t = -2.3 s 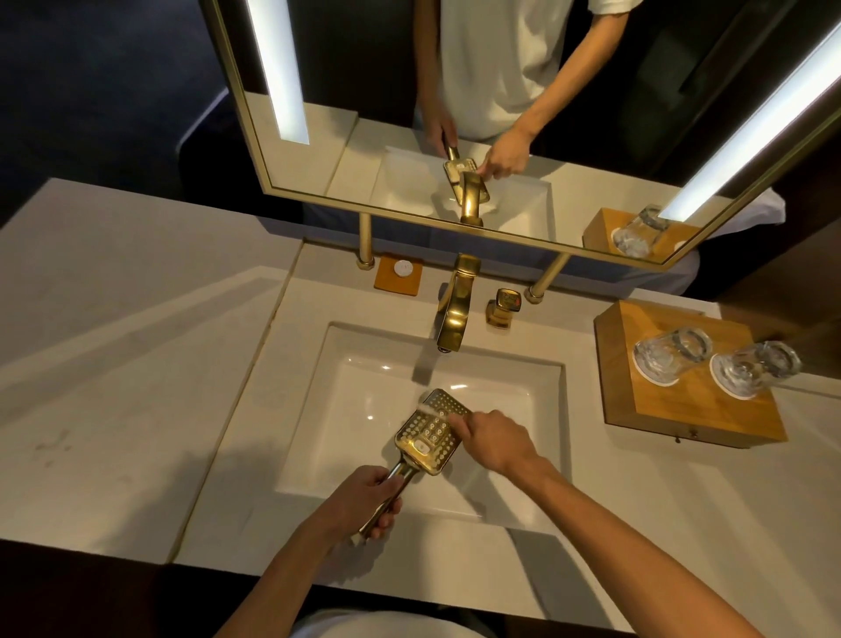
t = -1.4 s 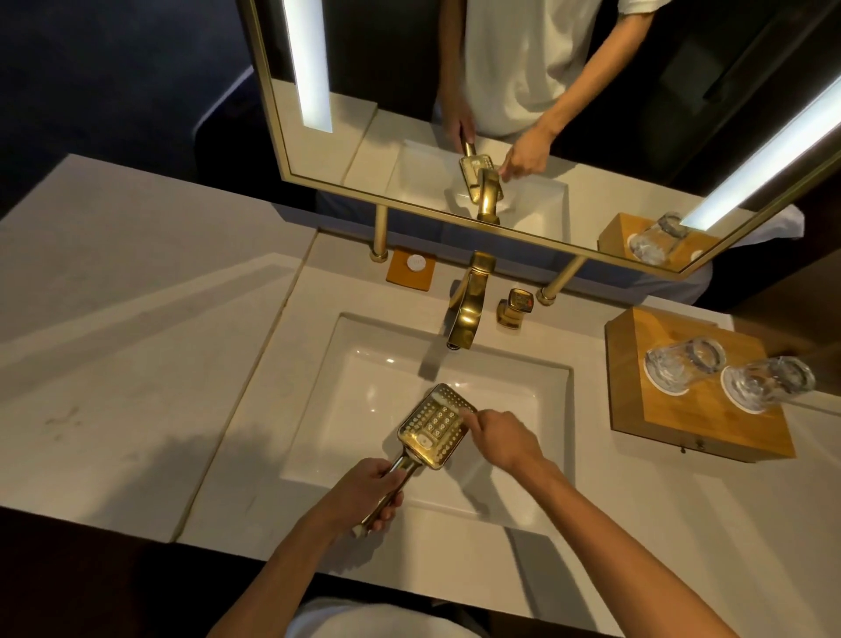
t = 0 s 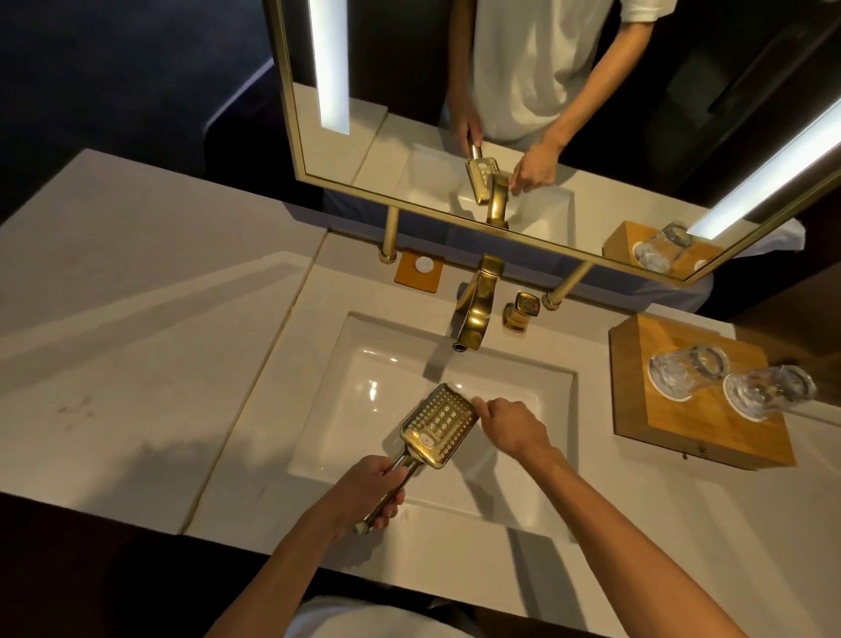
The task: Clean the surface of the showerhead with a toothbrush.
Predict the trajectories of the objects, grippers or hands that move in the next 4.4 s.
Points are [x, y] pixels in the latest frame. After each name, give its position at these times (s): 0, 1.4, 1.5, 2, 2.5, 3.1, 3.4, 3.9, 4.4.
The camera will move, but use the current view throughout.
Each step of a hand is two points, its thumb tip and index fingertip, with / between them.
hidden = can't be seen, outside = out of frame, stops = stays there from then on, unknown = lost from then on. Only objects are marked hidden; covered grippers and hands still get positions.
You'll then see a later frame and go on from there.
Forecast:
white toothbrush: [473, 405] [472, 408] [456, 428] [457, 420] [457, 403] [426, 446] [483, 412] [495, 420] [485, 430]
right hand: [472, 395]/[483, 425] [473, 400]/[484, 428] [455, 423]/[469, 454] [456, 413]/[473, 440] [458, 396]/[476, 414] [424, 437]/[449, 458] [484, 407]/[495, 437] [497, 416]/[506, 454] [486, 429]/[500, 467]

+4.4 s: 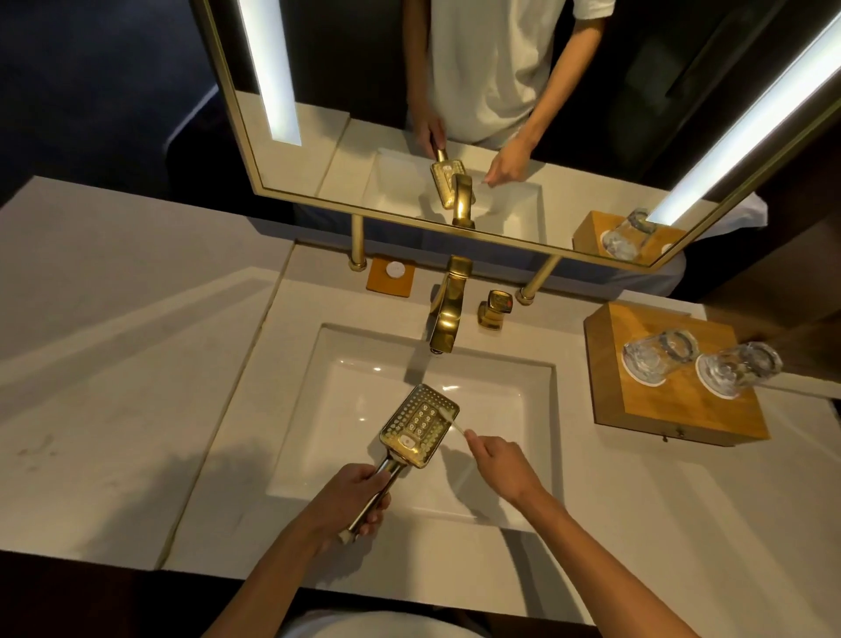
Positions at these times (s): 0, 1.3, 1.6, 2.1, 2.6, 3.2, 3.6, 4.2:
gold handheld showerhead: [410, 439] [408, 434] [401, 441] [410, 440] [420, 439] [428, 445] [437, 443] [448, 425]
white toothbrush: [464, 433] [476, 410] [453, 432] [463, 409] [471, 413] [463, 432] [482, 433] [546, 422]
left hand: [390, 474]/[389, 492] [387, 474]/[383, 490] [381, 480]/[375, 498] [386, 482]/[382, 501] [398, 479]/[394, 496] [408, 482]/[400, 500] [415, 480]/[408, 499] [432, 464]/[432, 486]
right hand: [465, 432]/[481, 469] [478, 405]/[494, 446] [455, 427]/[473, 466] [462, 405]/[476, 439] [466, 410]/[480, 447] [459, 427]/[473, 464] [478, 429]/[487, 462] [551, 410]/[541, 430]

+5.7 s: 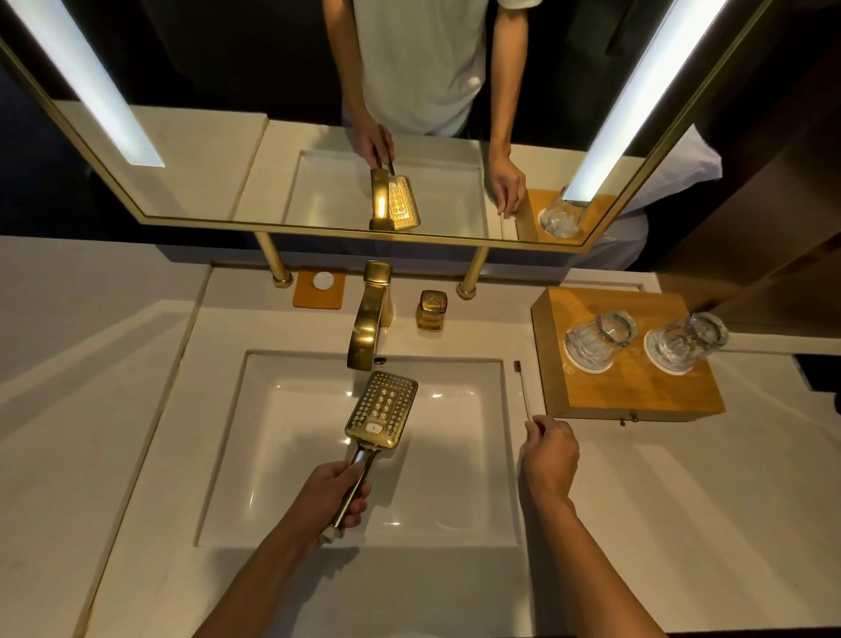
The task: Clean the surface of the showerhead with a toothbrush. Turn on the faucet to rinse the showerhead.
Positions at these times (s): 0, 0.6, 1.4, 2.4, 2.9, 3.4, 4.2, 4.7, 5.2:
gold handheld showerhead: [377, 422] [379, 415] [356, 410] [362, 412] [360, 416] [356, 426] [342, 418] [340, 431] [356, 426]
white toothbrush: [527, 408] [533, 404] [502, 411] stops
left hand: [364, 465]/[366, 483] [369, 458]/[373, 475] [364, 463]/[375, 461] [363, 465]/[373, 460] [361, 468]/[370, 463] [354, 474]/[365, 472] [332, 473]/[340, 459] [323, 482]/[334, 481] [337, 479]/[350, 474]
right hand: [534, 426]/[535, 422] [550, 424]/[550, 432] [415, 301]/[431, 304] [421, 308]/[428, 304] [422, 311]/[426, 302] [422, 309]/[427, 303] [426, 312]/[427, 301] stops

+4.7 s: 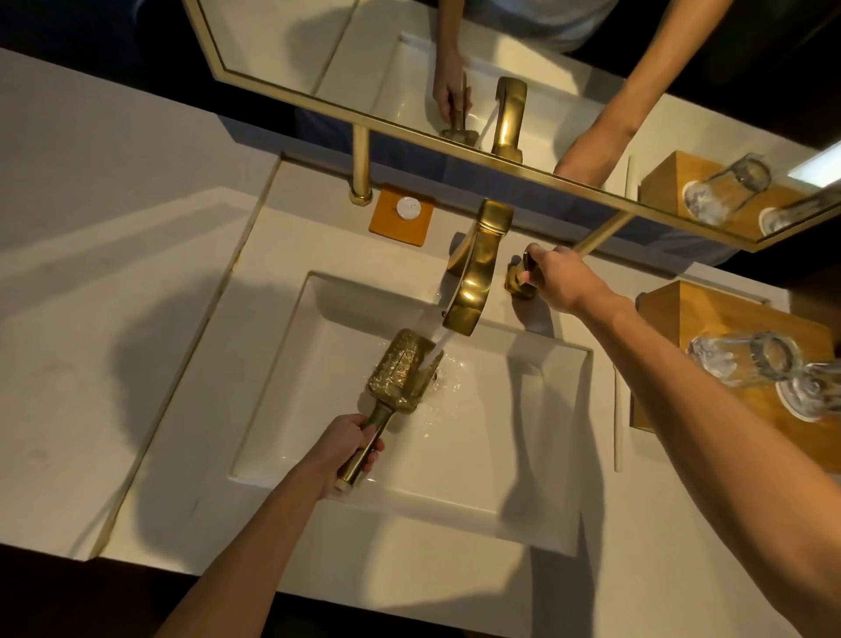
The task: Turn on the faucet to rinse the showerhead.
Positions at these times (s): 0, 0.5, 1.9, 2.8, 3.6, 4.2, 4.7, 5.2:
gold handheld showerhead: [396, 384] [416, 384] [411, 379] [409, 381] [410, 389] [411, 387] [418, 384] [405, 384]
left hand: [370, 435]/[381, 436] [387, 437]/[400, 434] [377, 432]/[390, 425] [369, 435]/[384, 429] [368, 435]/[383, 432] [375, 438]/[388, 427] [390, 438]/[400, 430] [383, 437]/[392, 433]
right hand: [526, 276]/[529, 263] [527, 278]/[527, 262] [529, 278]/[526, 265] [540, 283]/[515, 257] stops

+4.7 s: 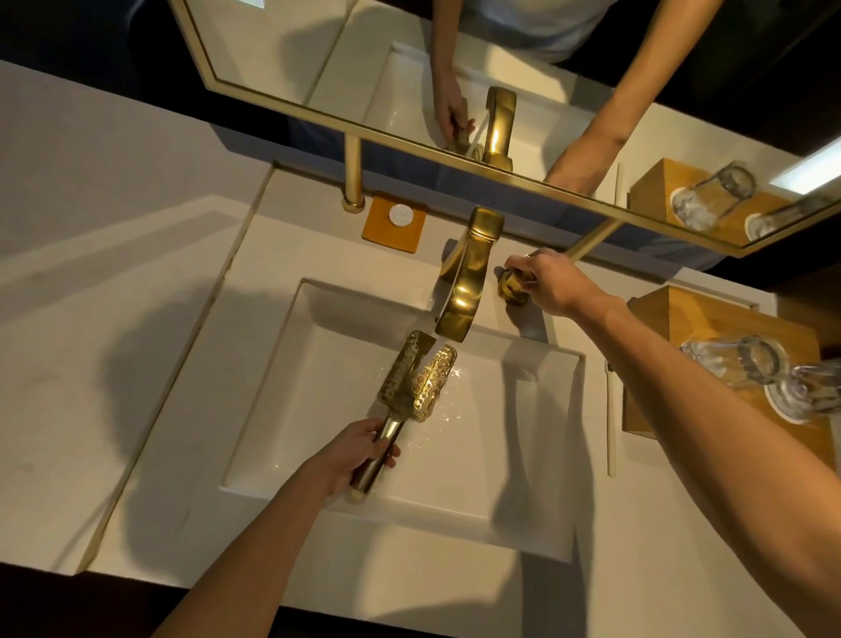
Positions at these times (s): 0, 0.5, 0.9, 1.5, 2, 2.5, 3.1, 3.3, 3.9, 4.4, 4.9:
gold handheld showerhead: [411, 391] [398, 391] [410, 384] [407, 378] [404, 376] [394, 389] [386, 384] [399, 390] [410, 391] [396, 387] [405, 388]
left hand: [383, 446]/[394, 437] [376, 445]/[385, 441] [371, 432]/[387, 419] [383, 421]/[390, 421] [386, 403]/[386, 422] [366, 417]/[369, 432] [358, 424]/[367, 430] [358, 422]/[369, 426] [374, 432]/[386, 434] [369, 434]/[383, 433] [376, 434]/[388, 432]

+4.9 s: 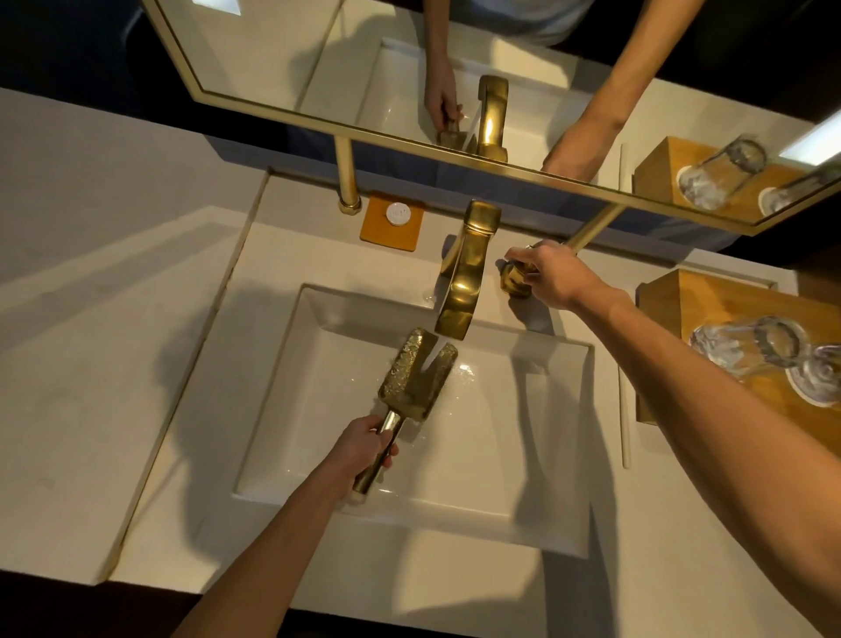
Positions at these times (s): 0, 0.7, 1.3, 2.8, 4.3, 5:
right hand: [531, 280]/[507, 257] [528, 284]/[503, 261] [528, 283]/[505, 260] [529, 284]/[506, 262] [521, 278]/[506, 260] [520, 248]/[525, 264]

